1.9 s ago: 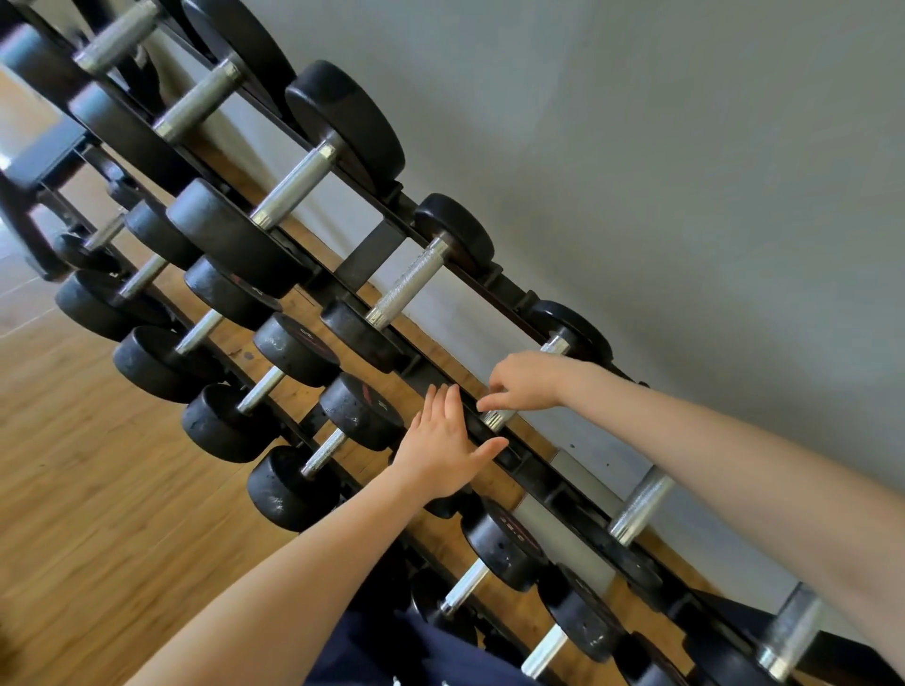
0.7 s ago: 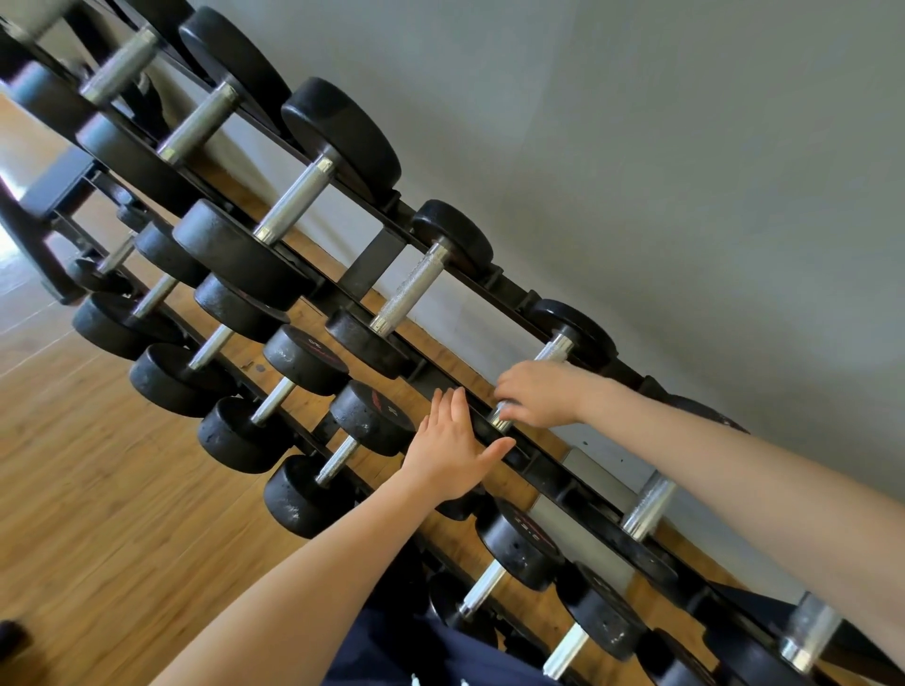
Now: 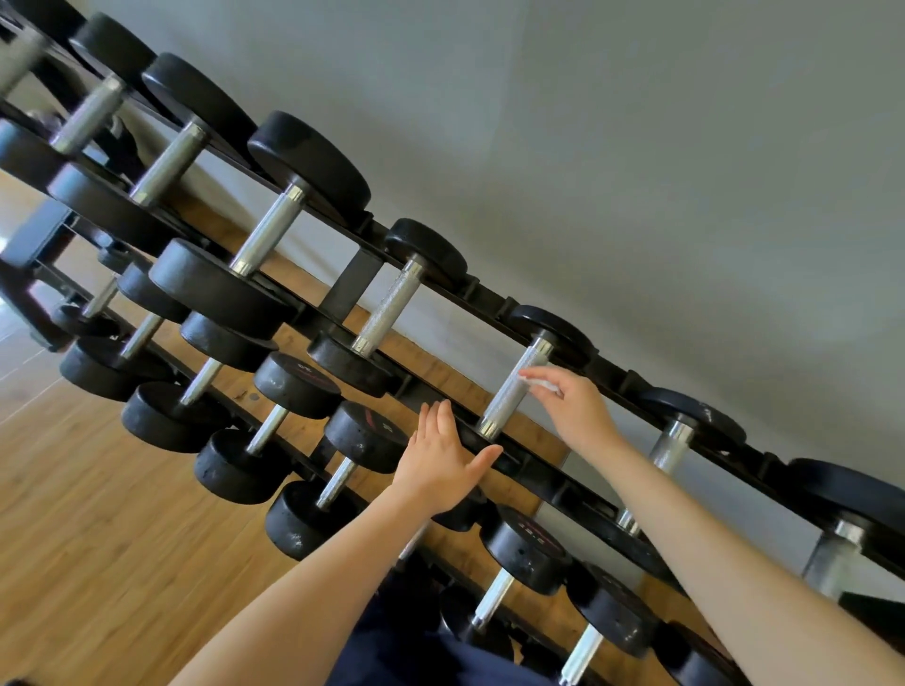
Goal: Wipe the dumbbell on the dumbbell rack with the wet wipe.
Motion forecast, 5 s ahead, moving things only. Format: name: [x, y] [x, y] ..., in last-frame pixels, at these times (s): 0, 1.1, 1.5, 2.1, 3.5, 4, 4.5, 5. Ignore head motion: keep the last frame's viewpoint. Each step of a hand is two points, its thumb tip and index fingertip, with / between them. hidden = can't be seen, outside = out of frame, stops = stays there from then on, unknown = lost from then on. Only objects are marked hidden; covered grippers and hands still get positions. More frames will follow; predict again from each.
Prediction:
small white wet wipe: [543, 383] [527, 395] [533, 389] [523, 400] [516, 423] [515, 423] [516, 434] [512, 423]
right hand: [530, 382]/[518, 368] [510, 381]/[519, 380] [514, 376]/[521, 375] [493, 392]/[513, 384] [499, 405]/[499, 399] [502, 401]/[502, 397] [513, 403]/[499, 408] [488, 412]/[494, 406]

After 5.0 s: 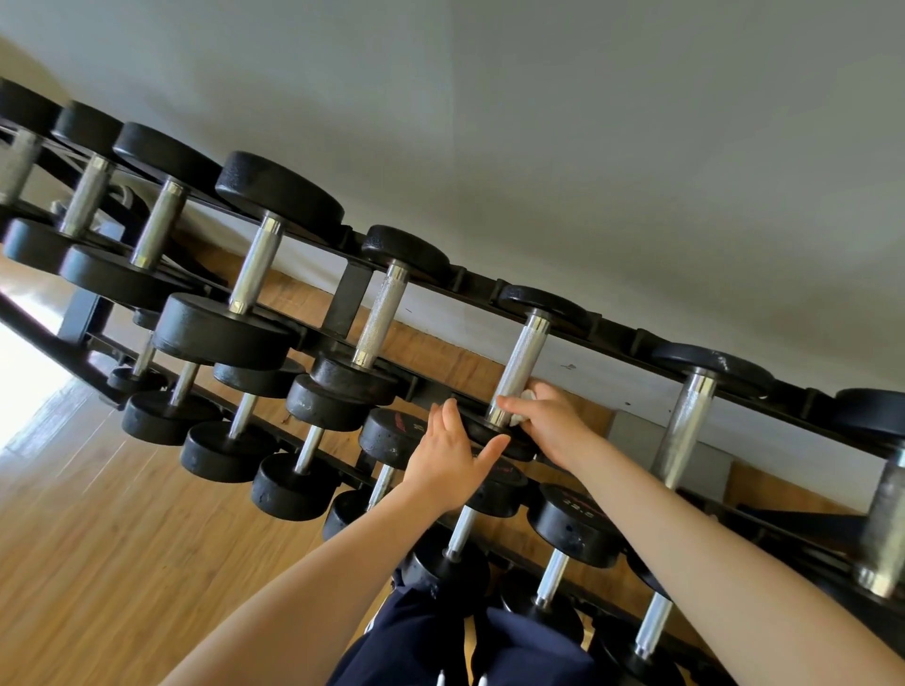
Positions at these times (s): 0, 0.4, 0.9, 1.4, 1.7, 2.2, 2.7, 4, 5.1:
small white wet wipe: [520, 407] [544, 370] [519, 359] [509, 362] hidden hidden hidden hidden hidden
right hand: [492, 401]/[501, 393] [540, 355]/[537, 345] [514, 354]/[498, 351] [523, 387]/[508, 351] [535, 384]/[508, 355] [542, 419]/[498, 401] [529, 428]/[494, 415] [553, 380]/[527, 334] [567, 368]/[521, 335]

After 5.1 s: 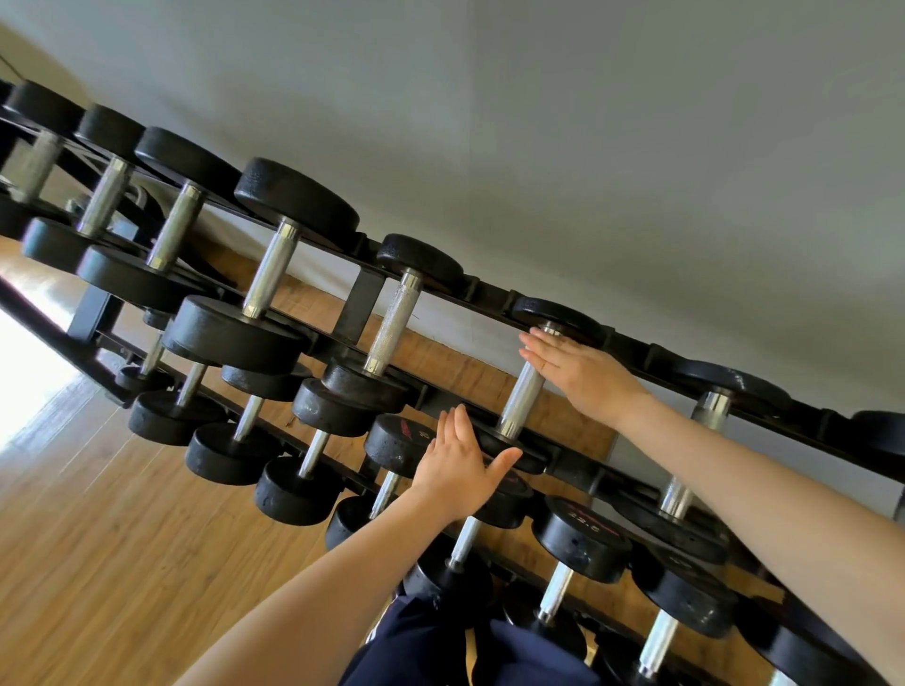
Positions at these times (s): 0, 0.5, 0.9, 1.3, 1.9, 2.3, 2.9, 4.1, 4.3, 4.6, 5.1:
left hand: [516, 447]/[456, 402] [517, 448]/[457, 403] [516, 447]/[457, 403] [517, 448]/[456, 404] [516, 447]/[460, 398] [515, 446]/[459, 396] [516, 446]/[459, 398] [722, 444]/[705, 357] [723, 445]/[704, 359] [712, 446]/[696, 357] [703, 445]/[693, 362]
right hand: [580, 382]/[534, 348] [576, 389]/[546, 343] [566, 394]/[533, 353] [561, 394]/[503, 376] [563, 371]/[527, 354] [552, 392]/[523, 357] [541, 444]/[501, 419] [724, 419]/[716, 366] [741, 421]/[742, 371] [710, 405]/[701, 357] [745, 392]/[741, 343]

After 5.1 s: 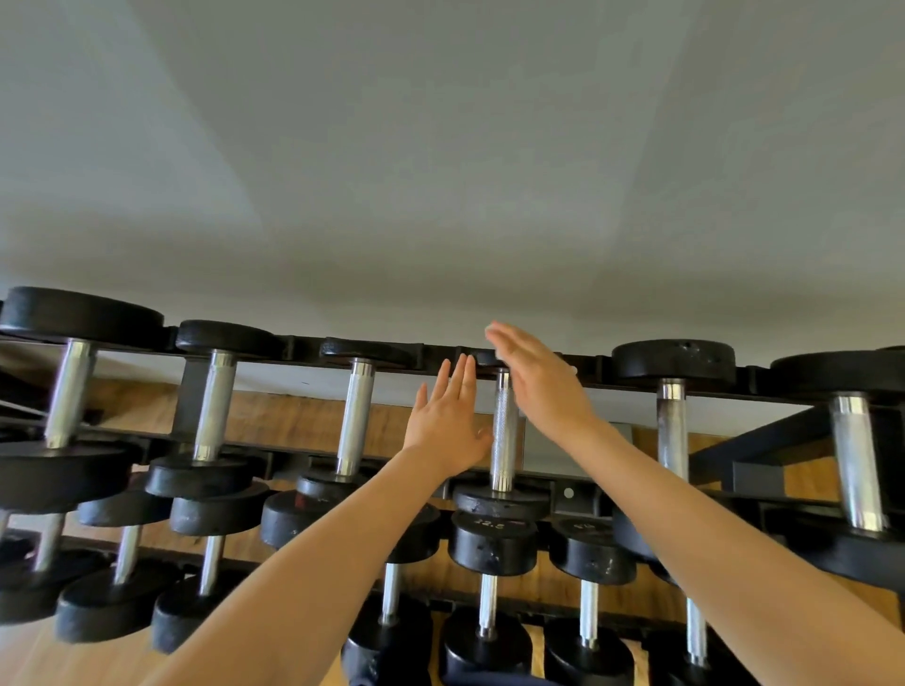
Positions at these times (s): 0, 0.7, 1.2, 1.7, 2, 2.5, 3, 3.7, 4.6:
small white wet wipe: hidden [468, 354] [504, 355] [540, 355] [497, 351] [567, 424] hidden hidden [476, 503]
left hand: [497, 420]/[470, 354] [404, 379]/[347, 326] [404, 388]/[350, 326] [404, 393]/[353, 328] [404, 387]/[351, 328] [485, 516]/[469, 446] [468, 560]/[455, 489] [464, 547]/[446, 476] [472, 549]/[461, 477]
right hand: [508, 365]/[489, 327] [503, 380]/[473, 351] [496, 368]/[471, 334] [550, 381]/[546, 348] [515, 387]/[497, 355] [577, 439]/[569, 402] [482, 561]/[464, 520] [562, 552]/[551, 493] [490, 540]/[474, 502]

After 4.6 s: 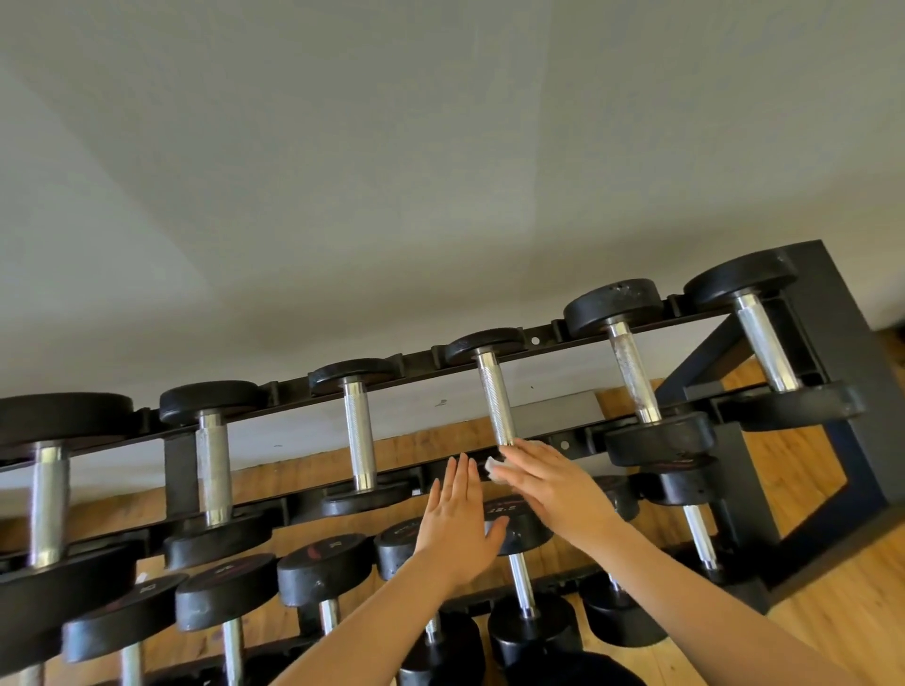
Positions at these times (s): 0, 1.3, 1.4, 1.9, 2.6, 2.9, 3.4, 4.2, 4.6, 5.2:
small white wet wipe: [493, 468] hidden hidden hidden hidden [496, 406] hidden hidden hidden hidden
left hand: [502, 508]/[472, 452] [501, 498]/[474, 445] [508, 493]/[476, 443] [505, 492]/[453, 460] [538, 453]/[467, 441] [539, 456]/[469, 439] stops
right hand: [515, 495]/[491, 467] [501, 483]/[479, 434] [506, 482]/[477, 442] [539, 490]/[502, 473] [513, 424]/[477, 412] [527, 417]/[499, 402] [534, 423]/[495, 424] [518, 402]/[486, 408] [514, 394]/[481, 393] [535, 442]/[497, 444]

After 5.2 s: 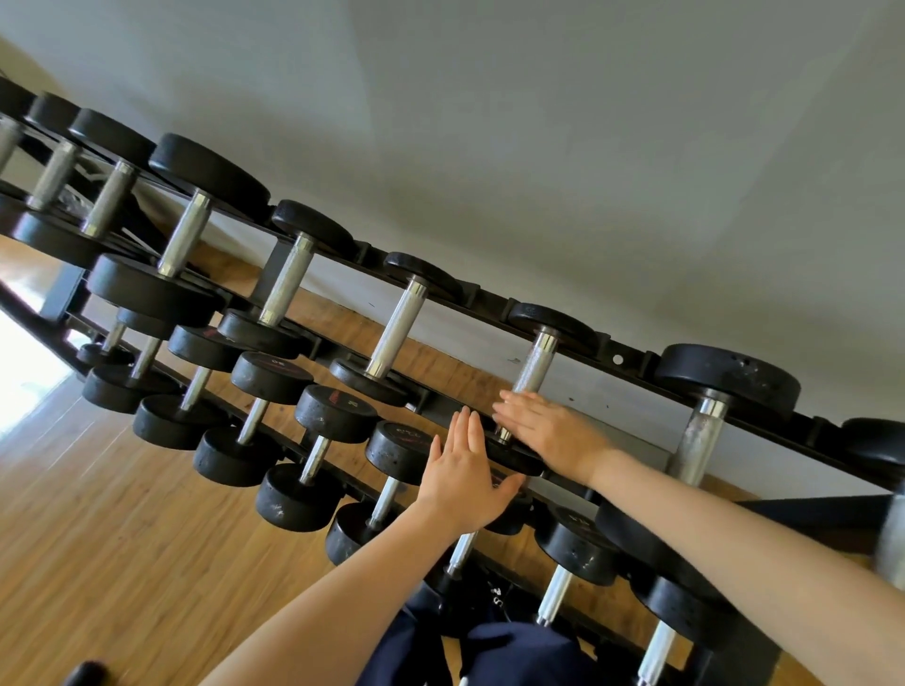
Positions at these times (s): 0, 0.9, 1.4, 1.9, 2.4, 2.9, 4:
small white wet wipe: hidden [510, 388] [509, 391] [507, 386] hidden hidden [546, 382]
right hand: [538, 449]/[500, 423] [536, 383]/[489, 362] [493, 388]/[511, 399] [499, 411]/[503, 395] [514, 418]/[503, 396] [528, 413]/[511, 385] [530, 390]/[525, 367]

